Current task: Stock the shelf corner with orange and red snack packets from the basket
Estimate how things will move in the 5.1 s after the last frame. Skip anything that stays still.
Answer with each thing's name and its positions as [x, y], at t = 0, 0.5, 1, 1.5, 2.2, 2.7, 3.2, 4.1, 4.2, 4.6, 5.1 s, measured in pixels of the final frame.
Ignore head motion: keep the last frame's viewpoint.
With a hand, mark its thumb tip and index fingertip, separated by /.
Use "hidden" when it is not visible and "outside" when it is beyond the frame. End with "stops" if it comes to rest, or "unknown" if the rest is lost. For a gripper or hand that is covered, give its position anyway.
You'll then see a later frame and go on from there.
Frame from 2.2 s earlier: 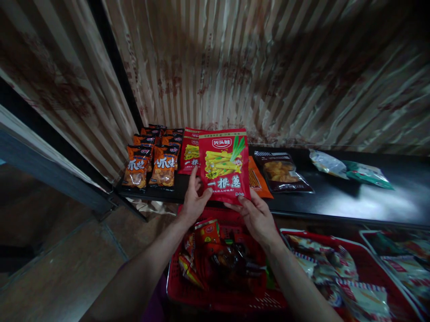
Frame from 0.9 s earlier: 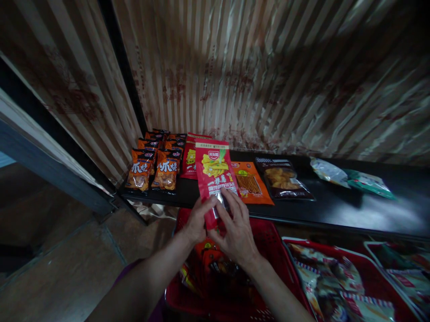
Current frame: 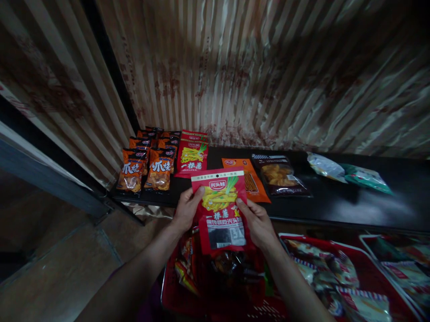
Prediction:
red snack packet with yellow sticks: [221, 210] [220, 212] [223, 209] [216, 195] [213, 185] [211, 185] [210, 179] [224, 182] [224, 181] [215, 179] [219, 179]
left hand: [205, 189]/[208, 188] [205, 188]/[208, 191] [208, 199]/[213, 201] [203, 189]/[205, 190] [203, 188]/[205, 190] [203, 188]/[206, 190] [208, 193]/[215, 187] [207, 196]/[209, 192] [208, 198]/[208, 195] [201, 193]/[200, 193] [209, 203]/[205, 187]
right hand: [237, 200]/[232, 200] [241, 195]/[235, 195] [244, 192]/[239, 192] [233, 200]/[229, 201] [235, 200]/[229, 200] [236, 199]/[234, 191] [220, 210]/[221, 187] [241, 204]/[231, 197] [238, 203]/[233, 199] [228, 203]/[230, 196] [229, 201]/[233, 185]

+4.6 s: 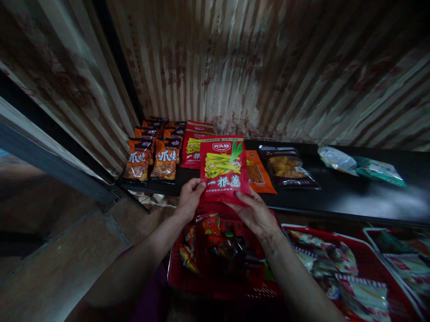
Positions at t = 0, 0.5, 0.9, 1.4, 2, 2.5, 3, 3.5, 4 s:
red snack packet with yellow sticks: [223, 169] [227, 169] [225, 168] [218, 173] [212, 169] [199, 153] stops
left hand: [209, 182]/[207, 183] [217, 193]/[213, 177] [213, 184]/[209, 178] [203, 185]/[200, 179] [194, 181]/[193, 179] [189, 176]/[190, 164] [192, 179]/[192, 165] [199, 182]/[203, 166] [200, 183]/[200, 168]
right hand: [236, 192]/[238, 186] [238, 191]/[241, 176] [235, 194]/[237, 177] [239, 172]/[240, 169] [228, 141]/[233, 144] unknown

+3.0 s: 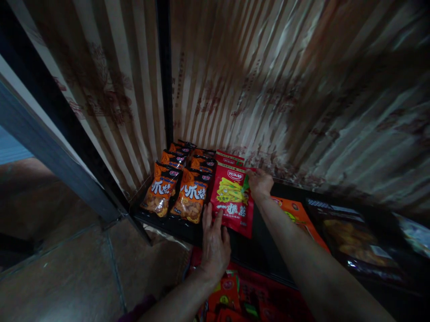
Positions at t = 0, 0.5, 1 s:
left hand: [221, 230]/[223, 210] [230, 238]/[238, 217] [232, 239]/[232, 216]

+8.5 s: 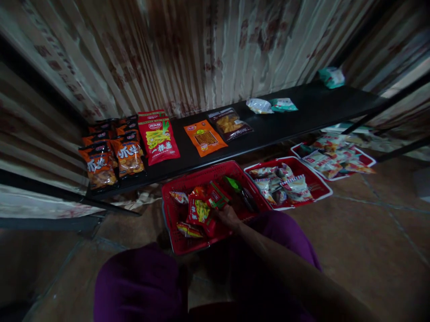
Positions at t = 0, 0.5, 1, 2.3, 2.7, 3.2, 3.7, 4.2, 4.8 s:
red snack packet with yellow sticks: hidden hidden [198, 204] [172, 213] [187, 221] [196, 205] [185, 180] [171, 168] [174, 166]

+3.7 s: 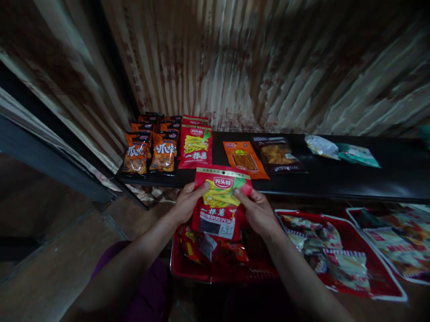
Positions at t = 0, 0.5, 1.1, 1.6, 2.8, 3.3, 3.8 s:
red snack packet with yellow sticks: [220, 202] [208, 183] [211, 181] [215, 175] [207, 166] [205, 165] [196, 158]
left hand: [211, 184]/[215, 183] [191, 166]/[197, 172] [192, 162]/[199, 167] [198, 167]/[203, 170] [194, 166]/[194, 167] [193, 165]/[193, 165] [183, 160]/[183, 161]
right hand: [235, 191]/[231, 187] [224, 169]/[219, 170] [228, 167]/[224, 169] [230, 167]/[226, 166] unknown

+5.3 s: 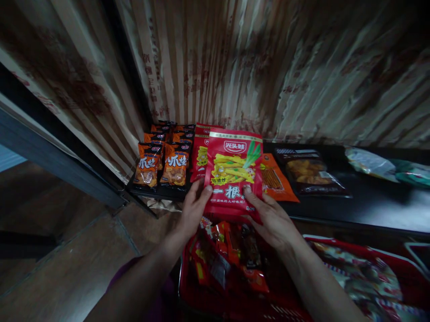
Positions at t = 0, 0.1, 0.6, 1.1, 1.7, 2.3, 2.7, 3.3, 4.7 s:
red snack packet with yellow sticks: [232, 174] [228, 176] [215, 170] [215, 171] [223, 167] [222, 162] [215, 170] [241, 194] [223, 168]
left hand: [212, 188]/[209, 180] [214, 188]/[215, 186] [206, 184]/[207, 183] [205, 183]/[203, 183] [215, 194]/[214, 184] [213, 196]/[213, 185] [204, 182]/[205, 179] [220, 200]/[221, 203] [208, 184]/[209, 186]

